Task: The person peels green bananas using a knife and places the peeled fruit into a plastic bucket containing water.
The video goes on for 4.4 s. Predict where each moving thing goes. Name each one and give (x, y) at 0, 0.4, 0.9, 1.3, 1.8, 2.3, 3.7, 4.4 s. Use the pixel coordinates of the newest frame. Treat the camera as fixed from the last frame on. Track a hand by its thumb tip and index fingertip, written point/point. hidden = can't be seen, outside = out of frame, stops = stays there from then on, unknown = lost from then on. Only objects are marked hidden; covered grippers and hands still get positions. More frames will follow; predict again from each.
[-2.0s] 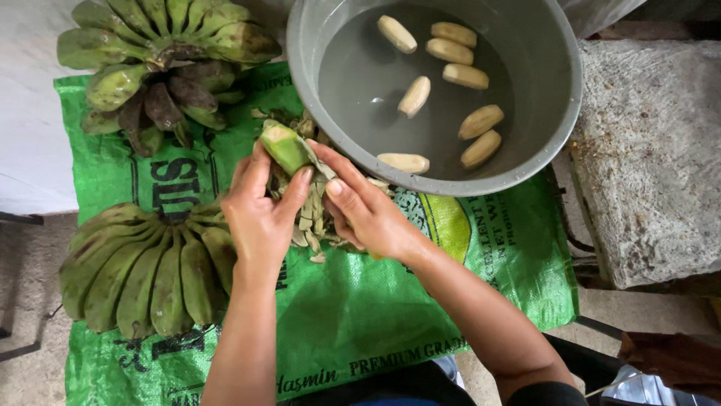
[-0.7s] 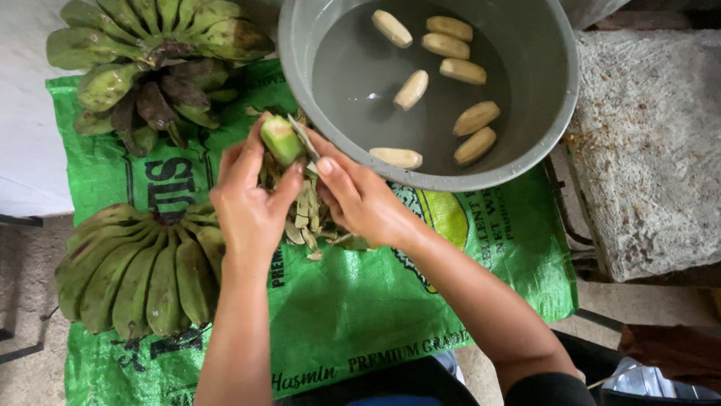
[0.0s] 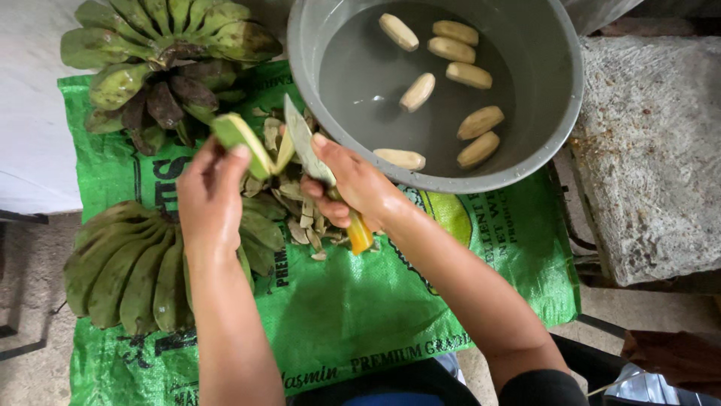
green banana: (243, 145) (249, 143) (264, 132) (266, 139) (273, 141) (271, 146) (255, 150) (274, 153)
yellow-handled knife: (322, 176) (322, 172) (306, 179) (309, 176) (313, 178) (309, 175) (328, 197) (315, 176)
left hand: (247, 154)/(236, 125) (231, 146)/(234, 128) (253, 145)/(252, 121) (254, 150)/(250, 119) (260, 153)/(253, 119) (279, 159)/(263, 127) (241, 159)/(223, 129) (272, 168)/(256, 136)
right hand: (314, 143)/(281, 143) (315, 152)/(308, 140) (299, 186)/(309, 129) (306, 181)/(305, 132) (315, 184)/(312, 146) (304, 177)/(298, 131) (320, 169)/(320, 154) (309, 183)/(306, 136)

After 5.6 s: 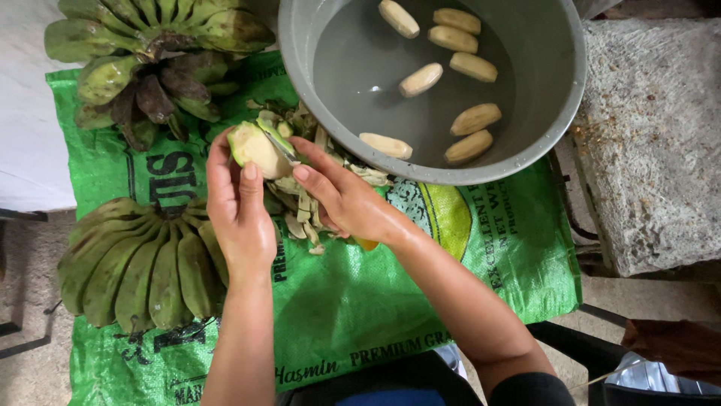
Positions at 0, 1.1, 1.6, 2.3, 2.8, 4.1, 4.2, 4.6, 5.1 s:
green banana: (259, 150) (269, 152) (277, 156) (278, 169) (267, 166) (267, 157) (267, 154) (259, 155) (260, 159)
yellow-handled knife: (310, 176) (307, 174) (318, 179) (331, 186) (319, 186) (313, 182) (313, 179) (306, 183) (307, 182)
left hand: (248, 164)/(231, 131) (261, 162)/(248, 131) (269, 168)/(256, 135) (262, 171)/(261, 140) (246, 168)/(249, 141) (278, 168)/(248, 130) (275, 167)/(249, 129) (271, 166)/(245, 130) (271, 168)/(243, 133)
right hand: (298, 173)/(291, 143) (301, 179)/(300, 133) (307, 168)/(295, 145) (320, 158)/(302, 148) (306, 149)/(284, 155) (305, 175)/(291, 147) (305, 175)/(292, 151) (295, 178)/(284, 149) (299, 173)/(286, 148)

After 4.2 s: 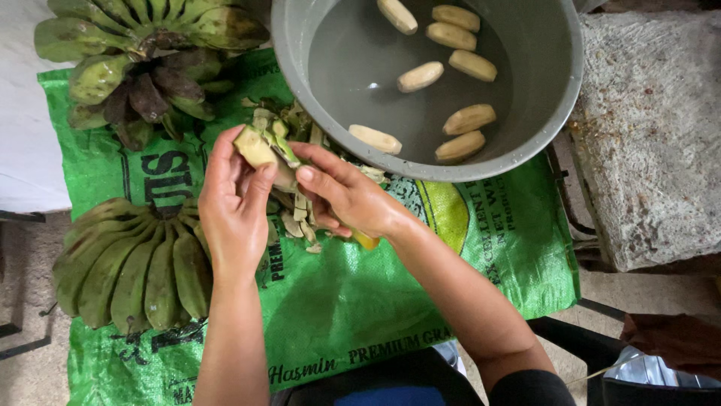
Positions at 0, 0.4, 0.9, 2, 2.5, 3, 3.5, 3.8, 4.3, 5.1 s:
green banana: (263, 152) (255, 153) (256, 157) (261, 156) (264, 172) (252, 165) (207, 143) (237, 136) (239, 139) (244, 138)
yellow-handled knife: (310, 177) (302, 182) (304, 181) (309, 183) (323, 190) (320, 192) (323, 192) (300, 184) (295, 190) (296, 168)
left hand: (271, 166)/(244, 128) (268, 165)/(241, 129) (267, 167)/(238, 132) (279, 170)/(250, 134) (270, 180)/(252, 138) (258, 169)/(235, 134) (200, 147)/(177, 121) (220, 144)/(216, 127) (216, 151)/(223, 127) (224, 151)/(226, 109)
right hand: (301, 173)/(288, 149) (291, 177)/(280, 147) (295, 172)/(282, 146) (295, 178)/(282, 148) (303, 169)/(293, 179) (299, 166)/(300, 179) (304, 174)/(306, 142) (285, 192)/(296, 136) (281, 209)/(294, 145) (289, 187)/(293, 124)

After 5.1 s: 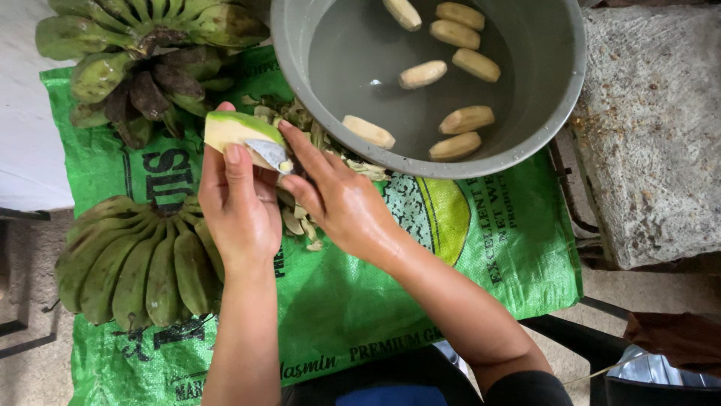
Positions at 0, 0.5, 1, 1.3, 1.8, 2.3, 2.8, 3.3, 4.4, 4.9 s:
green banana: (243, 138) (246, 141) (247, 144) (247, 146) (247, 151) (258, 145) (254, 140) (258, 149) (261, 146) (256, 162)
yellow-handled knife: (295, 168) (296, 169) (294, 169) (294, 168) (296, 167) (305, 166) (294, 160) (295, 160) (291, 162) (316, 174)
left hand: (223, 151)/(226, 109) (229, 150)/(231, 113) (238, 155)/(229, 122) (244, 162)/(230, 128) (235, 164)/(219, 135) (241, 149)/(241, 115) (246, 147)/(240, 116) (242, 152)/(242, 120) (256, 159)/(247, 128) (252, 170)/(245, 137)
right hand: (288, 186)/(293, 124) (293, 177)/(286, 128) (289, 183)/(289, 121) (287, 181)/(286, 120) (283, 171)/(278, 123) (302, 162)/(292, 132) (285, 166)/(277, 106) (291, 161)/(283, 124) (283, 169)/(277, 110) (300, 159)/(284, 136)

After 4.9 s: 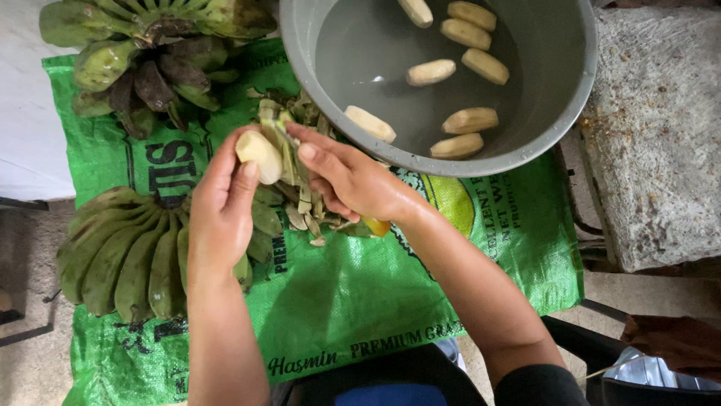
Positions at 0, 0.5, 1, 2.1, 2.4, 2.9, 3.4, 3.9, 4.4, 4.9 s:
green banana: (259, 156) (207, 145) (257, 149) (272, 158) (294, 168) (289, 175) (285, 170) (294, 184) (269, 160) (267, 156)
yellow-handled knife: (320, 169) (319, 170) (303, 184) (308, 172) (317, 167) (316, 176) (330, 171) (323, 177) (348, 222) (348, 221)
left hand: (255, 164)/(249, 129) (179, 155)/(179, 123) (228, 145)/(253, 123) (248, 154)/(276, 129) (281, 179)/(280, 125) (293, 199)/(280, 143) (299, 196)/(278, 143) (308, 201)/(278, 147) (273, 167)/(247, 139) (253, 160)/(246, 119)
right hand: (305, 153)/(288, 130) (303, 133)/(291, 116) (296, 199)/(297, 140) (303, 193)/(293, 143) (312, 180)/(310, 128) (308, 193)/(303, 130) (322, 183)/(323, 125) (319, 197)/(311, 144) (339, 192)/(318, 176) (341, 192)/(327, 168)

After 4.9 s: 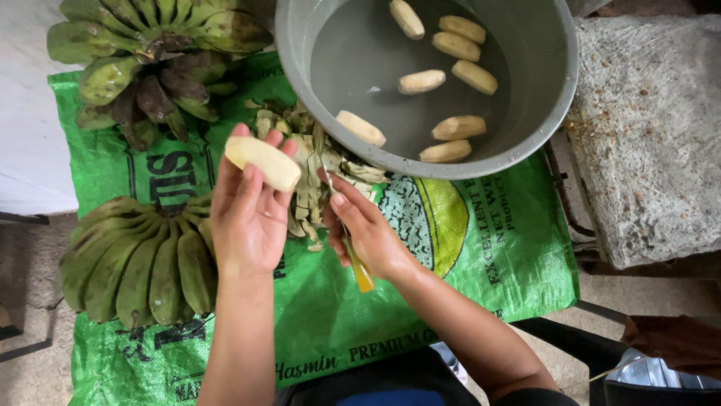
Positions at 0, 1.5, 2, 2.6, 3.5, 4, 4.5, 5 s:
green banana: (263, 162) (389, 86) stops
yellow-handled knife: (344, 226) (346, 225) (337, 221) (338, 218) (338, 187) (338, 197) stops
green banana: (107, 80) (107, 80) (107, 80) (131, 85) (283, 180) (313, 190) (329, 190) (334, 180)
bunch of green bananas: (158, 23) (158, 23) (158, 23) (158, 23) (158, 23) (158, 23) (173, 18) (155, 23)
left hand: (249, 166)/(242, 127) (178, 190)/(148, 168) (85, 113)/(61, 102) (148, 99)/(91, 84) (307, 201)/(277, 177) (320, 212)/(298, 182) (82, 40)/(92, 6) (227, 54)/(241, 5)
right hand: (336, 196)/(322, 174) (334, 230)/(328, 206) (329, 232)/(322, 211) (330, 230)/(323, 204) (337, 189)/(327, 175) (319, 210)/(323, 169) (324, 210)/(347, 201) (317, 209)/(331, 183)

